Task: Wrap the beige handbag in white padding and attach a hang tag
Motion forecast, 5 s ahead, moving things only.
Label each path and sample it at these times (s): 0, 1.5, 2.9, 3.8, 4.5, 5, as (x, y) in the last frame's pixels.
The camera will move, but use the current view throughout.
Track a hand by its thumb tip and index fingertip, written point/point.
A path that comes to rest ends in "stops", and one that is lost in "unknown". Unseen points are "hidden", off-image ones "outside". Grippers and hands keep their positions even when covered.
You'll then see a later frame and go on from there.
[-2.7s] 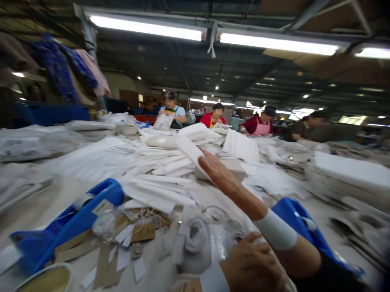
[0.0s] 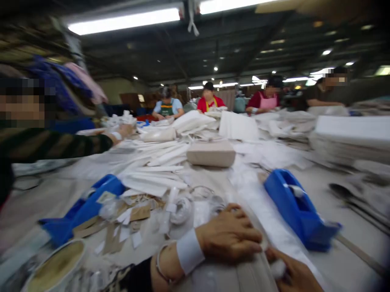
beige handbag with wrapped straps: (225, 270) (232, 289) hidden (142, 289) (130, 287) (140, 263)
left hand: (262, 259)/(257, 250) (271, 260)/(259, 253) unknown
right hand: (260, 267)/(252, 258) (271, 265)/(272, 265) (162, 185)/(165, 171) (158, 226)/(139, 220) (146, 244)/(157, 255) (142, 253)/(157, 251)

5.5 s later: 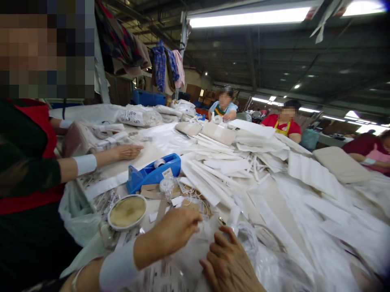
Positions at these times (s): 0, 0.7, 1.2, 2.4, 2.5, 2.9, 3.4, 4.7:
beige handbag with wrapped straps: (210, 276) (222, 291) outside outside outside outside outside outside
white foam padding strip: (200, 183) (184, 204) (190, 253) outside outside outside (191, 280) (209, 252)
left hand: (198, 232)/(203, 234) (191, 173)/(201, 180) (183, 287)/(198, 250) (211, 285)/(221, 249) (217, 284)/(226, 248) outside/(204, 291) outside outside/(217, 283)
right hand: (202, 257)/(209, 269) (202, 257)/(209, 271) (206, 257)/(210, 276) (227, 258)/(223, 273) (227, 257)/(223, 275) (214, 256)/(216, 276) (212, 281)/(208, 278) (220, 275)/(210, 273)

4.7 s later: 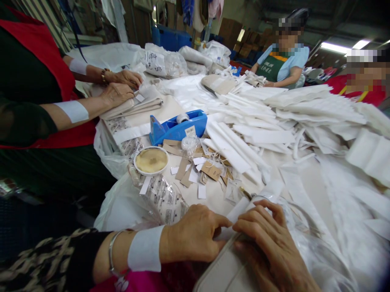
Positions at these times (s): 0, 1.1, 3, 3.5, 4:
beige handbag with wrapped straps: (230, 272) (238, 287) hidden hidden (267, 77)
left hand: (228, 246)/(233, 239) (247, 282)/(244, 227) unknown

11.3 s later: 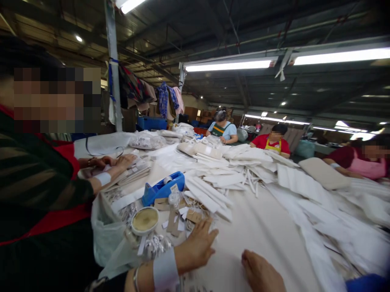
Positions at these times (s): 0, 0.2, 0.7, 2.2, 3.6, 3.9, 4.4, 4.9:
stack of white foam strips: (208, 196) (208, 196) (205, 186) (218, 175) stops
pile of brown and white hang tags: (186, 217) (186, 217) (186, 217) (199, 212) (189, 197) (199, 193) stops
left hand: (211, 255)/(218, 233) (206, 222)/(220, 203) (220, 205)/(232, 197) (224, 192)/(227, 188) (222, 204)/(226, 203) (234, 201)/(235, 202) (243, 204)/(247, 206) (250, 209)/(257, 211)
right hand: (245, 251)/(242, 258) (244, 232)/(241, 235) (244, 231)/(240, 232) (244, 232)/(241, 232) (245, 231)/(241, 231) stops

